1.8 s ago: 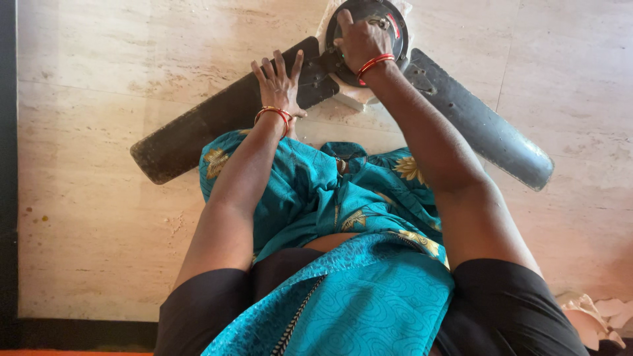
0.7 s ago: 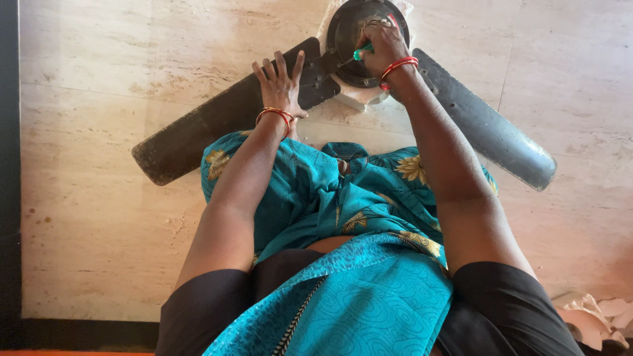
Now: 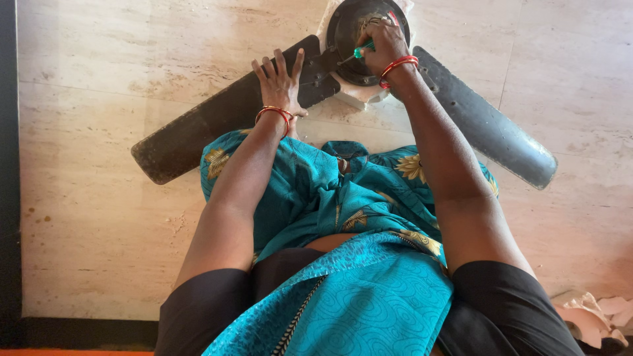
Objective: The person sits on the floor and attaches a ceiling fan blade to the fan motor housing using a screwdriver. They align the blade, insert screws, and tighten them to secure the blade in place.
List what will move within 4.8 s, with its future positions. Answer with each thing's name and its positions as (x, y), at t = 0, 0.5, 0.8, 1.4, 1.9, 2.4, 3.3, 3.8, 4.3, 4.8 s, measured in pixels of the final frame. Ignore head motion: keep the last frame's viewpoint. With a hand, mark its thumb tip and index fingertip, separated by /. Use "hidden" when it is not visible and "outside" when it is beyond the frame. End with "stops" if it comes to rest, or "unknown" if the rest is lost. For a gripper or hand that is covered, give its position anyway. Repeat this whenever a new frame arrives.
right hand: (361, 52)/(363, 46) (363, 51)/(361, 45) (362, 58)/(347, 54) (350, 66)/(352, 45) (359, 63)/(361, 57) (340, 66)/(345, 53) (340, 69)/(348, 57) (361, 62)/(361, 53) (356, 55)/(353, 45) (357, 57)/(350, 48)

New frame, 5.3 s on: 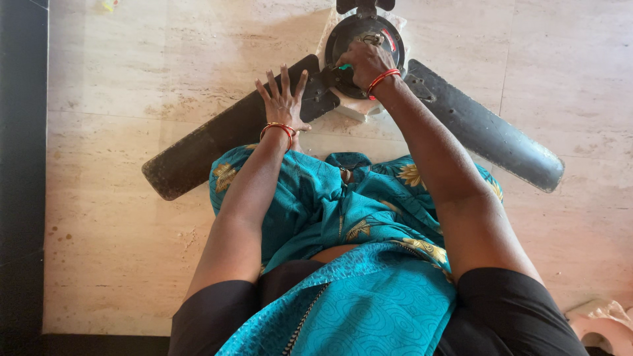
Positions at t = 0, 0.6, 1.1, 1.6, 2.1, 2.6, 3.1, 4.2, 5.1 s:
left hand: (308, 132)/(304, 70) (308, 131)/(304, 70) (308, 131)/(303, 69) (307, 131)/(303, 70) (307, 131)/(303, 70) (307, 133)/(304, 72) (305, 133)/(305, 71) (306, 132)/(306, 71) (343, 154)/(334, 119)
right hand: (359, 68)/(340, 66) (357, 68)/(338, 65) (350, 68)/(341, 60) (341, 63)/(344, 56) (337, 63)/(343, 56) (341, 68)/(340, 62) (337, 63)/(337, 56) (339, 64)/(342, 61) (356, 61)/(354, 51)

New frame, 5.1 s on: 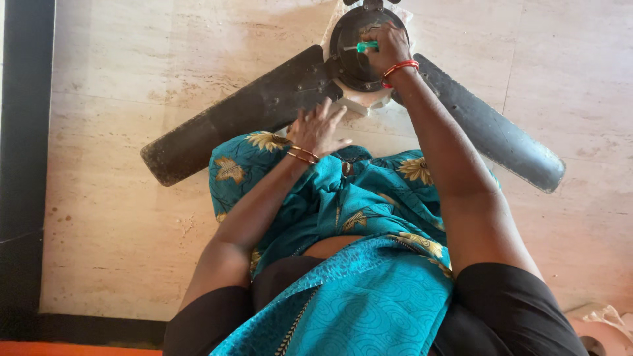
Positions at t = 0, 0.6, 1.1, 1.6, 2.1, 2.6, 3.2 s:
green-handled screwdriver: (362, 46) (354, 54) (350, 53) (353, 54) (356, 56) stops
left hand: (348, 146)/(341, 109) (328, 125)/(327, 99) (329, 126)/(326, 99) stops
right hand: (367, 50)/(365, 38) (362, 55)/(356, 50) (365, 53)/(354, 52) (358, 54)/(342, 50) (342, 53)/(338, 47) (361, 60)/(358, 52) (355, 62)/(355, 57)

